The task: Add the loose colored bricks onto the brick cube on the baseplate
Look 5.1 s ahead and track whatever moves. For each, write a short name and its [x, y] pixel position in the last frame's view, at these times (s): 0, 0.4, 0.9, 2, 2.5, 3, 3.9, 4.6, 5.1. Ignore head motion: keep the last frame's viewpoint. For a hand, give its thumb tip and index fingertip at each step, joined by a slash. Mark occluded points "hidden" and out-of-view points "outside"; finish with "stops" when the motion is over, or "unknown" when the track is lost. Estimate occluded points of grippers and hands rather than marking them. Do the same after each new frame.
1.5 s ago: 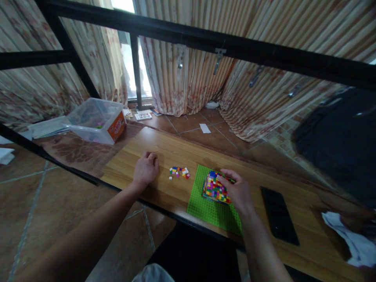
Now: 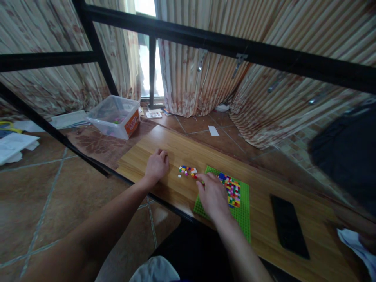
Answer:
small red brick: [195, 176] [195, 176] [195, 176] [195, 176] [195, 176] [195, 176] hidden hidden [233, 176]
small orange-red brick: hidden [191, 176] [196, 176] [232, 178] [229, 176] [229, 176] hidden hidden hidden
right hand: [200, 181]/[196, 178] [193, 177]/[194, 177] [199, 178]/[197, 179] [235, 180]/[231, 180] [231, 176]/[228, 177] [230, 176]/[227, 178] [193, 178]/[194, 178] [218, 180]/[213, 180] [237, 178]/[230, 176]

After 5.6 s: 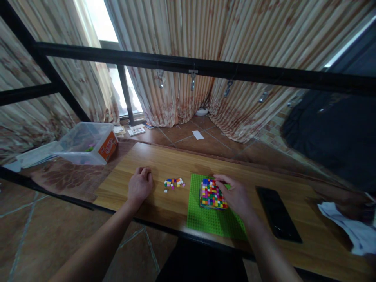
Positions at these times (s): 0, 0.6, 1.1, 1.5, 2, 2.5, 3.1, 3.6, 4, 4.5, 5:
small pink brick: [184, 185] [184, 185] [184, 185] [184, 185] [184, 185] [181, 187] [187, 195] [217, 187] [215, 185] [221, 180] [215, 181]
right hand: [217, 181]/[212, 177] [214, 180]/[213, 176] [213, 182]/[212, 175] [214, 182]/[213, 175] [212, 181]/[211, 177] [184, 185]/[185, 186] [190, 198]/[184, 196] [218, 188]/[217, 187] [216, 186]/[214, 184] [222, 181]/[220, 179] [215, 180]/[212, 182]

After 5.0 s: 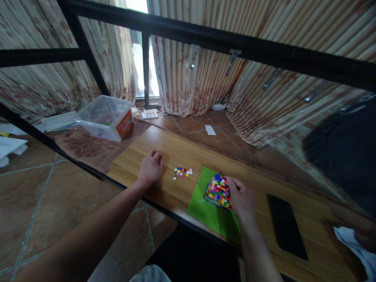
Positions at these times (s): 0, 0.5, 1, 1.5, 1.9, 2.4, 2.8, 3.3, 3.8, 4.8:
small white brick: [175, 179] [175, 179] [174, 179] [203, 184] [231, 190] [228, 180] [227, 179] [227, 180] [226, 179] hidden
left hand: [162, 159]/[163, 157] [162, 159]/[163, 158] [161, 159]/[163, 158] [161, 159]/[162, 158] [161, 158]/[162, 158] [161, 157]/[162, 155] [161, 157]/[162, 155] [162, 157]/[162, 155] [162, 157]/[162, 155] [178, 174]/[183, 167]
right hand: [228, 178]/[223, 179] [228, 179]/[223, 179] [178, 181]/[172, 180] [177, 184]/[172, 187] [233, 192]/[229, 189] [232, 180]/[230, 180] [230, 180]/[227, 180] [231, 180]/[227, 180] [230, 180]/[226, 180] [240, 198]/[235, 195]

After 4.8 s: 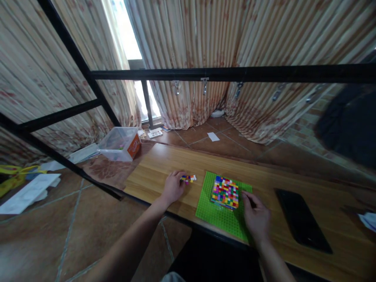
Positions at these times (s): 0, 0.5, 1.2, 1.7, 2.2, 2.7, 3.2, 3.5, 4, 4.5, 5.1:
small light pink brick: hidden hidden hidden [184, 177] [197, 179] [233, 181] [231, 181] [229, 179] [229, 180] hidden hidden
small yellow brick: hidden hidden [182, 176] [182, 176] [184, 178] [181, 175] [182, 176] [183, 175] [184, 176] [188, 186] [220, 241]
small blue brick: hidden [184, 175] [181, 178] [180, 177] [182, 179] hidden hidden hidden hidden [185, 187] [215, 241]
left hand: [184, 182]/[187, 175] [186, 180]/[187, 173] [184, 178]/[185, 173] [183, 180]/[184, 173] [185, 180]/[187, 177] [183, 177]/[184, 176] [184, 177]/[185, 179] [184, 178]/[186, 178] [184, 178]/[186, 176] [188, 189]/[191, 184] [217, 250]/[213, 228]
right hand: [244, 195]/[241, 194] [243, 196]/[239, 194] [248, 192]/[247, 188] [184, 178]/[181, 177] [200, 181]/[195, 180] [235, 183]/[232, 183] [230, 181]/[232, 177] [229, 181]/[228, 178] [230, 182]/[228, 179] [248, 194]/[247, 190] [221, 246]/[214, 239]

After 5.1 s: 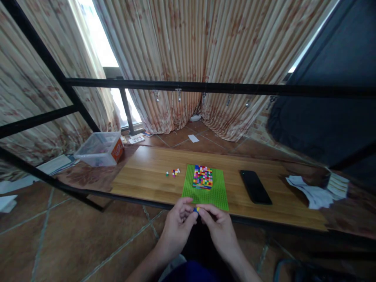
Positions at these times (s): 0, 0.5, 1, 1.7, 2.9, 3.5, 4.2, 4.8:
small yellow brick: [198, 209] [197, 214] [214, 224] [230, 195] [209, 170] [211, 168] [207, 168] hidden
small blue brick: [195, 210] [193, 216] [184, 201] [177, 188] [188, 179] stops
left hand: [196, 215]/[193, 203] [198, 219]/[198, 222] [187, 219]/[188, 218] [181, 190]/[180, 189] [188, 182]/[191, 180] [188, 182]/[191, 180] [189, 182]/[191, 181] [188, 181]/[189, 175]
right hand: [198, 210]/[194, 209] [198, 218]/[195, 212] [217, 225]/[210, 214] [231, 197]/[229, 193] [208, 170]/[207, 172] [211, 166]/[210, 168] [207, 168]/[206, 170] [214, 168]/[212, 168]

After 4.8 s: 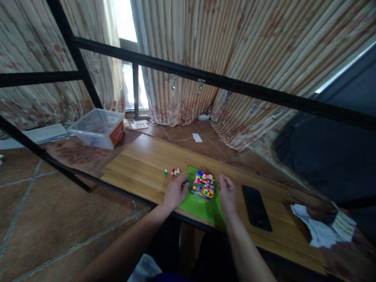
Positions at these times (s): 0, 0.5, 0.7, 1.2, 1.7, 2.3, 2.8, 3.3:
small blue brick: [187, 181] [189, 182] [196, 182] [215, 181] [218, 178] [214, 178] [213, 176] [212, 176]
right hand: [221, 176]/[218, 175] [191, 185]/[187, 180] [190, 183]/[185, 184] [216, 183]/[213, 182] [220, 177]/[218, 179] [217, 176]/[214, 179] [214, 174]/[213, 176] [212, 174]/[212, 174]

